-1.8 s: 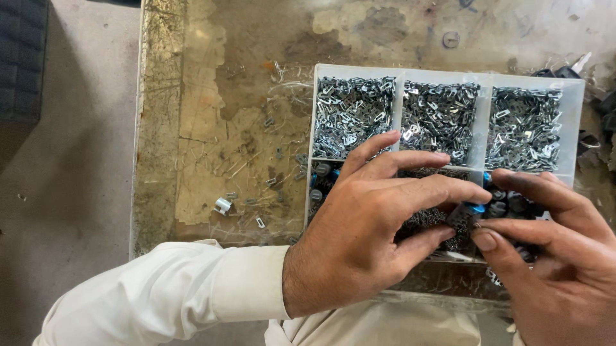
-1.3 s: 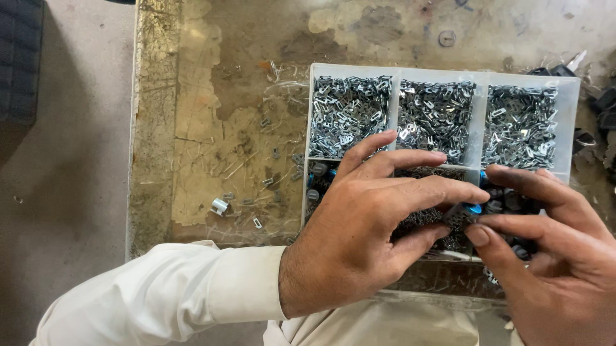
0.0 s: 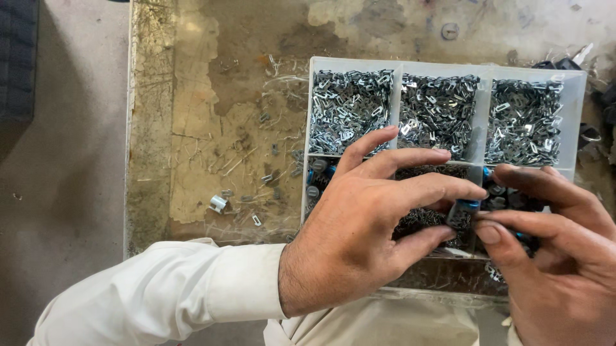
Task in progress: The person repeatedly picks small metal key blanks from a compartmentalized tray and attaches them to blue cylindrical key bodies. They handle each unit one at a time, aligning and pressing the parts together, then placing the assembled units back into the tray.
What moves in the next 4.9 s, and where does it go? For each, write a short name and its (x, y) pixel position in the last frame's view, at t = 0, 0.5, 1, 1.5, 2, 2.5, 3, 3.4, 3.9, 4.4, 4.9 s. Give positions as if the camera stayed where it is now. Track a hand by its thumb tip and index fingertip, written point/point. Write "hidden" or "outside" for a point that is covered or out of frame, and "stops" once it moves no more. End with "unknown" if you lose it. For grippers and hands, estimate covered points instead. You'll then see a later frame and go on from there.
grey lock cylinder with blue cap: (463, 212) (462, 216) (461, 219) (460, 209) (489, 203) outside (421, 335) (433, 343) (431, 338) (434, 345) (414, 323)
black-headed keys on a ring: hidden hidden hidden hidden hidden outside outside outside outside (611, 252) (552, 249)
left hand: (449, 240)/(482, 192) (455, 249)/(475, 195) (456, 248)/(471, 198) (450, 237)/(478, 190) (469, 245)/(503, 194) outside/(468, 339) outside/(418, 314) outside/(431, 321) outside/(429, 319) outside/(433, 324) outside/(408, 301)
right hand: (483, 225)/(490, 220) (478, 214)/(496, 222) (473, 211)/(488, 222) (488, 220)/(487, 228) outside outside outside outside outside (583, 254)/(598, 233) (581, 276)/(608, 263)

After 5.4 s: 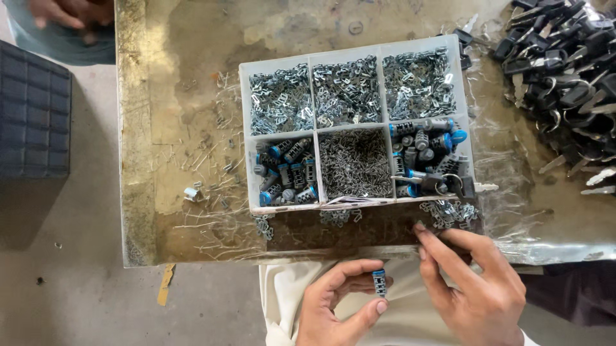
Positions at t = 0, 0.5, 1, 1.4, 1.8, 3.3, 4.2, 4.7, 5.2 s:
grey lock cylinder with blue cap: (379, 283) (381, 276) (383, 281) (378, 280) (309, 267) (341, 277) (340, 276) (345, 275) (354, 279)
left hand: (383, 304)/(376, 265) (385, 298)/(378, 259) (384, 303)/(379, 261) (379, 302)/(375, 259) (316, 286)/(305, 252) (345, 298)/(338, 259) (345, 296)/(340, 257) (349, 297)/(343, 259) (358, 300)/(352, 261)
right hand: (426, 250)/(424, 229) (400, 284)/(400, 266) (399, 287)/(398, 271) (398, 285)/(392, 266) (322, 264)/(310, 238) (370, 279)/(372, 268) (368, 243)/(363, 227) (386, 261)/(386, 247) (373, 282)/(376, 267)

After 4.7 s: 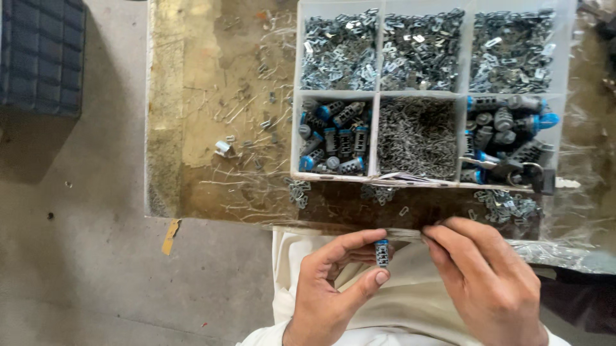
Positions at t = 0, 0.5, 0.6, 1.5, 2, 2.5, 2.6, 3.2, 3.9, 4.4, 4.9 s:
grey lock cylinder with blue cap: (382, 253) (393, 258) (393, 258) (385, 253) (400, 258) (403, 260) (405, 262) (407, 261) (411, 262) (405, 260) (406, 262)
left hand: (385, 276)/(380, 236) (397, 281)/(392, 239) (397, 280)/(392, 239) (391, 276)/(385, 234) (403, 282)/(399, 238) (406, 284)/(404, 239) (408, 285)/(405, 239) (410, 285)/(406, 242) (414, 285)/(411, 242) (409, 283)/(404, 240) (407, 284)/(404, 241)
right hand: (429, 244)/(433, 230) (412, 264)/(418, 249) (415, 265)/(420, 252) (412, 245)/(414, 230) (421, 267)/(428, 251) (415, 269)/(425, 258) (416, 268)/(426, 257) (465, 243)/(474, 225) (428, 266)/(436, 250) (427, 267)/(432, 258) (421, 272)/(424, 259)

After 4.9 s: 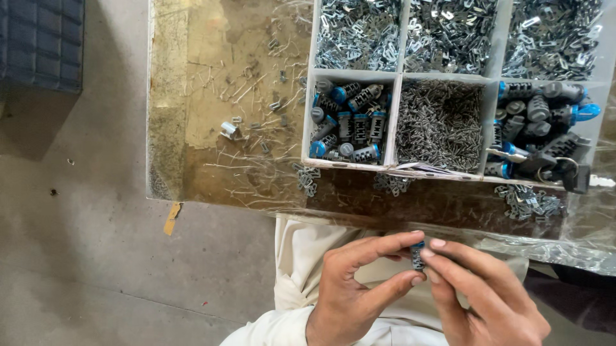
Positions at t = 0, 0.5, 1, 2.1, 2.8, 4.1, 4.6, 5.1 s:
grey lock cylinder with blue cap: (418, 256) (334, 229) (330, 230) (404, 252) (404, 266) hidden hidden hidden
black-headed keys on a ring: (555, 169) (555, 169) (555, 169) (555, 169) (525, 272) hidden hidden hidden
grey lock cylinder with blue cap: hidden hidden hidden hidden hidden hidden (388, 88) (451, 232)
left hand: (417, 279)/(416, 234) (341, 249)/(330, 209) (338, 250)/(326, 211) (393, 271)/(394, 233) (403, 281)/(403, 255) (366, 118)/(365, 95) (390, 104)/(385, 88) (454, 253)/(451, 209)
right hand: (433, 266)/(437, 254) (355, 229)/(341, 192) (360, 236)/(361, 220) (414, 260)/(424, 233) (556, 260)/(547, 234) (508, 230)/(510, 187) (457, 239)/(453, 208) (458, 249)/(465, 222)

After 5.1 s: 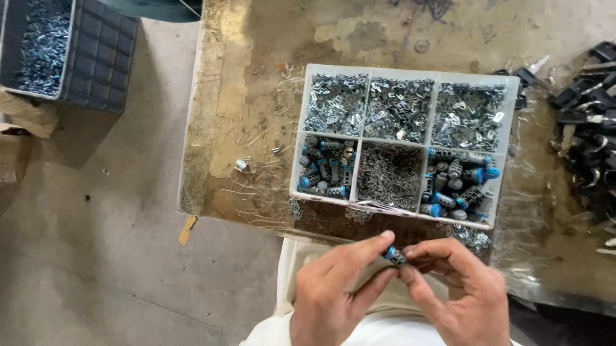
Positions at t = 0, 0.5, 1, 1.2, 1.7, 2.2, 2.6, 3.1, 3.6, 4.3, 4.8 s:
grey lock cylinder with blue cap: (396, 257) (395, 235) (397, 149) (395, 151) (393, 153) (394, 155) (394, 151) (396, 156) stops
left hand: (392, 272)/(384, 239) (398, 247)/(393, 208) (386, 164)/(406, 133) (385, 166)/(403, 133) (385, 174)/(402, 139) (385, 176)/(405, 141) (386, 175)/(403, 135) (386, 178)/(404, 142) (387, 180)/(404, 141) (386, 185)/(405, 145) (386, 179)/(406, 140)
right hand: (407, 272)/(414, 251) (412, 255)/(423, 234) (399, 173)/(408, 155) (403, 177)/(412, 162) (405, 174)/(416, 170) (406, 176)/(420, 172) (413, 183)/(420, 166) (417, 177)/(423, 167) (419, 171)/(426, 159) (419, 174)/(425, 169) (423, 178)/(426, 175)

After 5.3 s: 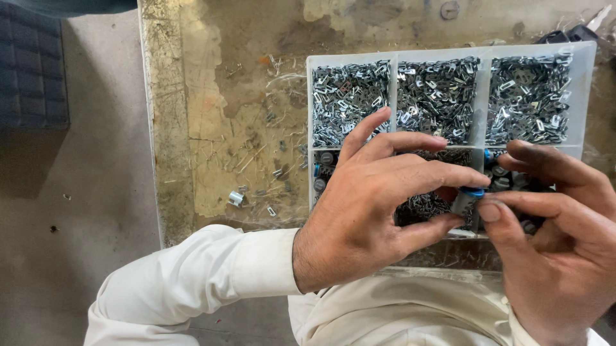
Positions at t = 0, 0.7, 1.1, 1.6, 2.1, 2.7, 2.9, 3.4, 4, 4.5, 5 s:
grey lock cylinder with blue cap: (466, 200) (462, 184) (462, 193) (461, 197) (456, 186) (456, 190) (459, 190) (458, 184) (457, 183) (461, 181) (464, 183)
left hand: (452, 230)/(482, 182) (453, 217)/(480, 166) (453, 224)/(476, 171) (451, 225)/(473, 175) (446, 216)/(473, 166) (448, 220)/(470, 167) (450, 220)/(470, 169) (454, 214)/(474, 161) (452, 210)/(474, 154) (454, 208)/(477, 156) (455, 214)/(479, 163)
right hand: (485, 203)/(493, 204) (460, 208)/(474, 183) (480, 204)/(487, 197) (473, 203)/(485, 198) (451, 211)/(467, 189) (477, 202)/(481, 199) (479, 204)/(483, 199) (481, 202)/(486, 195) (490, 197)/(511, 176) (463, 205)/(475, 182) (476, 195)/(487, 180)

